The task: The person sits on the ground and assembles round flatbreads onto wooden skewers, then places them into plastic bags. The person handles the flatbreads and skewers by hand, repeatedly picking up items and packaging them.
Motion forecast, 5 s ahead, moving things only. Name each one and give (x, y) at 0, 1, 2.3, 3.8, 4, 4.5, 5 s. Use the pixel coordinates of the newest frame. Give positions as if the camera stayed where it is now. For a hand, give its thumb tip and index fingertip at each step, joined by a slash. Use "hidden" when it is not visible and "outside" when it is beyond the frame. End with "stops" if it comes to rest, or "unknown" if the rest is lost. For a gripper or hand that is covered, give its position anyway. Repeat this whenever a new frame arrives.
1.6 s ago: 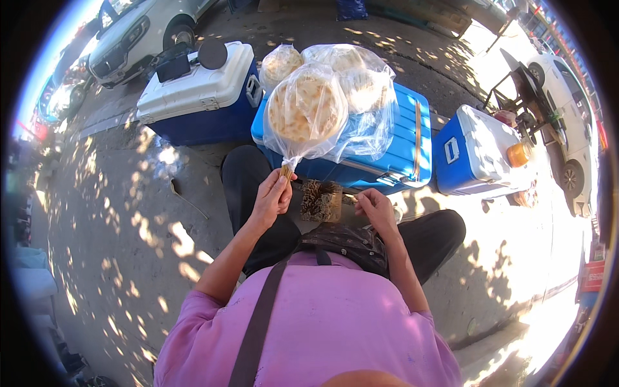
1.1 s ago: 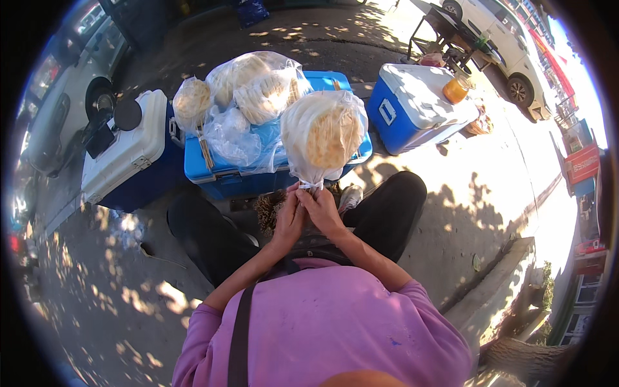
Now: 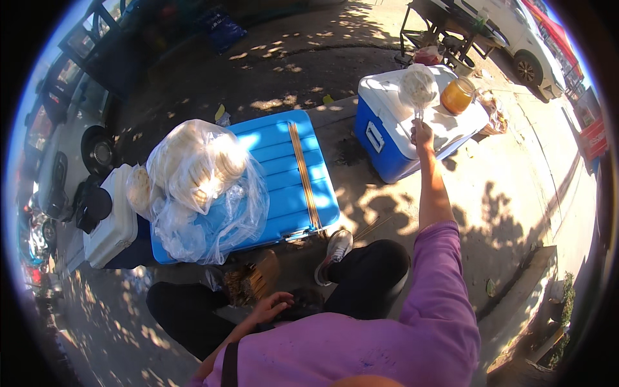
bagged bundle of skewered flatbreads: (418, 87) (428, 106) stops
bagged bundle of skewered flatbreads: (140, 191) (140, 191) (96, 208) (399, 88) stops
left hand: (285, 305)/(290, 297) (286, 313)/(293, 302) (261, 308)/(266, 297) (287, 307)/(291, 298) stops
right hand: (413, 120)/(410, 125) (231, 225)/(232, 224) (151, 244)/(146, 221) (332, 160)/(340, 163) (304, 168)/(321, 166) (312, 161)/(322, 158) (317, 174)/(325, 171)

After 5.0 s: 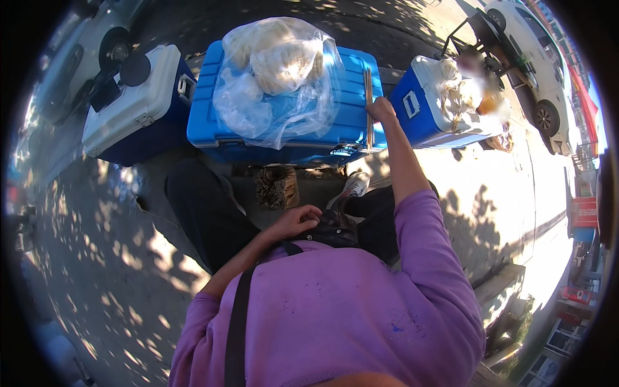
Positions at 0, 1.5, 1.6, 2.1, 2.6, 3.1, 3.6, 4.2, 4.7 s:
bunch of wooden skewers: (369, 109) (307, 27) (298, 23) (286, 46) (310, 25) (276, 47) (278, 55) (294, 45) (307, 42)
clear plastic bag of stacked flatbreads: (286, 67) (284, 68) (282, 71) (284, 68) (282, 69) (279, 71) (286, 79) (288, 74) (298, 75)
left hand: (315, 223)/(319, 214) (254, 84)/(250, 75) (254, 93)/(251, 83) (264, 79)/(260, 60) (282, 82)/(281, 65) (253, 58)/(255, 58) (241, 62)/(246, 62) (273, 77)/(273, 67) (294, 84)/(292, 69)
right hand: (366, 110)/(371, 110) (317, 55)/(313, 47) (312, 55)/(311, 52) (296, 81)/(301, 79) (296, 62)/(294, 68) (290, 79)/(288, 70) (310, 77)/(312, 66) (324, 72)/(328, 72) (334, 69)/(337, 65)

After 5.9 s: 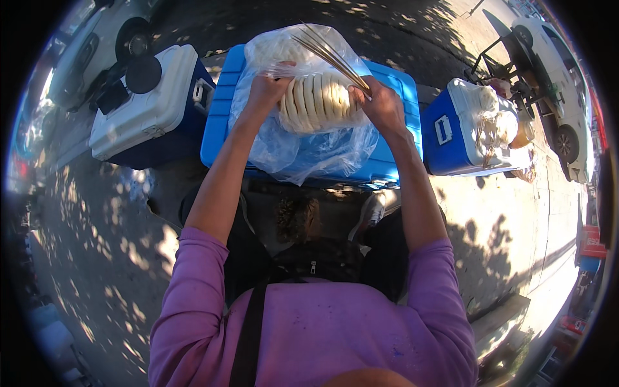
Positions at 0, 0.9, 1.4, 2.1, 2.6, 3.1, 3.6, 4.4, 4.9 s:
bunch of wooden skewers: (343, 69) (371, 87) (389, 76) (386, 90) (395, 78) (269, 128) (262, 99) (366, 80) (403, 103)
crumpled clear plastic bags: (273, 149) (273, 149) (273, 149) (273, 149) (273, 149) (273, 149) (229, 123) (230, 108) (231, 125)
left hand: (294, 74)/(293, 62) (281, 93)/(283, 91) (294, 74)/(304, 53) (257, 95)/(257, 99) (271, 98)/(278, 86) (236, 108)/(228, 98) (236, 122)/(232, 122) (273, 89)/(283, 78) (267, 91)/(272, 81)
right hand: (355, 90)/(362, 82) (368, 105)/(372, 110) (378, 88)/(382, 93) (379, 99)/(378, 102) (374, 91)/(365, 97) (275, 158)/(268, 146) (256, 111)/(257, 104) (358, 85)/(351, 86) (408, 85)/(397, 83)

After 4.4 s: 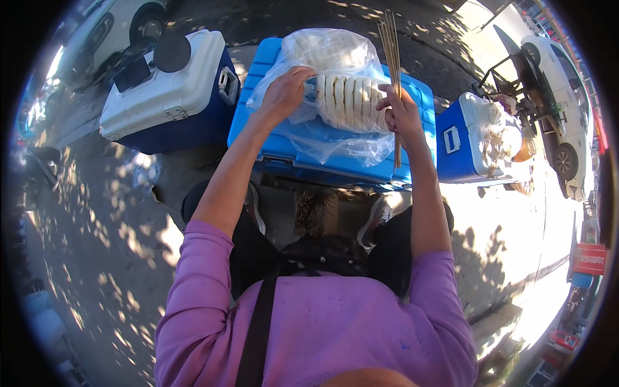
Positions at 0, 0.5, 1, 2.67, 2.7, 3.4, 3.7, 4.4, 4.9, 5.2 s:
bunch of wooden skewers: (396, 85) (425, 109) (408, 104) (367, 112) (366, 113) (364, 108) stops
crumpled clear plastic bags: (276, 94) (284, 110) stops
round flatbread: (322, 99) (322, 99) (319, 99) (286, 55) (287, 55) (320, 73) (330, 80) (285, 56) (298, 62) (316, 72)
left hand: (305, 83)/(314, 74) (302, 85)/(307, 76) (341, 94)/(339, 84) (254, 49)/(259, 46) (255, 49)/(260, 46) (303, 60)/(302, 54) (314, 68)/(314, 64) (270, 51)/(265, 48) (287, 55)/(281, 49) (307, 63)/(302, 55)
right hand: (389, 89)/(380, 89) (432, 93)/(421, 90) (406, 100)/(393, 101) (361, 147)/(357, 134) (360, 147)/(357, 135) (357, 138)/(359, 132) (351, 131)/(354, 125) (361, 135)/(353, 129) (363, 135)/(353, 125) (356, 129)/(350, 120)

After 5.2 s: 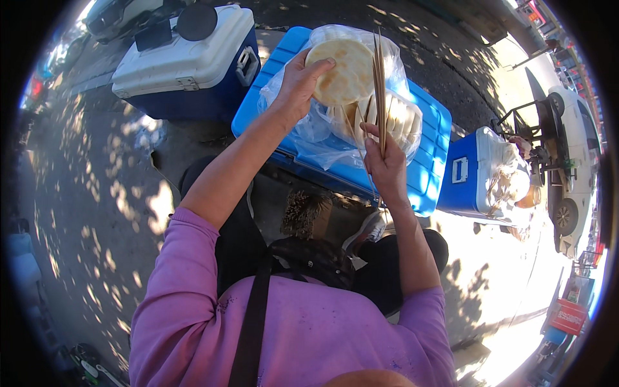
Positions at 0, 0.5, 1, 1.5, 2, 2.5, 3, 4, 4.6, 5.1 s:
bunch of wooden skewers: (381, 116) (385, 107) (380, 121) (381, 114) (402, 102) (408, 103) (393, 117) (380, 125) (375, 120) (371, 121)
round flatbread: (340, 72) (354, 87) (342, 80) (352, 90) (375, 66) stops
round flatbread: hidden hidden hidden hidden (345, 105) (348, 104) (320, 53) (321, 48) (341, 69) (345, 71)
left hand: (333, 60)/(330, 51) (348, 74)/(348, 66) (332, 55)/(334, 55) (344, 62)/(347, 61) (353, 106)/(347, 89) (350, 97)/(345, 85) (298, 43)/(300, 39) (309, 44)/(304, 35) (332, 63)/(329, 51) (330, 62)/(330, 56)
right hand: (368, 140)/(364, 129) (367, 129)/(364, 128) (366, 144)/(362, 141) (368, 134)/(363, 136) (394, 107)/(386, 110) (404, 114)/(396, 116) (391, 131)/(379, 133) (370, 147)/(365, 133) (363, 137)/(360, 125) (363, 138)/(357, 133)

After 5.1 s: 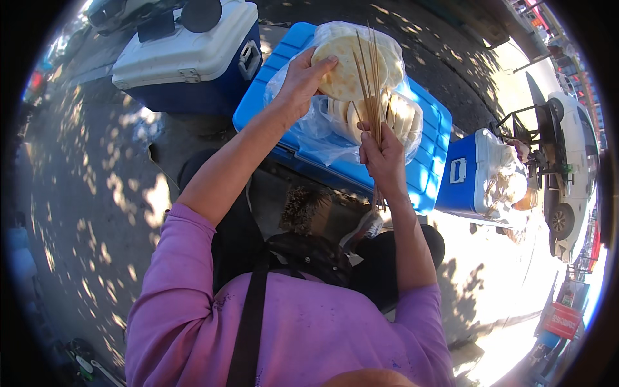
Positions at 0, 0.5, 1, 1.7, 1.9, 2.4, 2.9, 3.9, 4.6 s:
bunch of wooden skewers: (374, 118) (374, 112) (392, 126) (396, 124) (392, 117) (386, 113) (384, 110) (417, 105) (384, 118)
round flatbread: (349, 68) (349, 66) (316, 41) (325, 48) (340, 62) (355, 81) (355, 82) (376, 65) (376, 65)
round flatbread: hidden hidden hidden hidden hidden hidden hidden (352, 104) (323, 45)
left hand: (336, 58)/(335, 52) (337, 55)/(336, 49) (304, 34)/(299, 29) (316, 41)/(311, 33) (330, 52)/(326, 42) (350, 72)/(345, 57) (352, 72)/(345, 57) (352, 111)/(350, 94) (304, 41)/(303, 37)
right hand: (366, 135)/(360, 129) (366, 123)/(359, 123) (375, 142)/(375, 140) (377, 145)/(382, 144) (374, 137)/(376, 135) (373, 122)/(369, 123) (371, 123)/(366, 124) (416, 121)/(413, 131) (375, 135)/(363, 126)

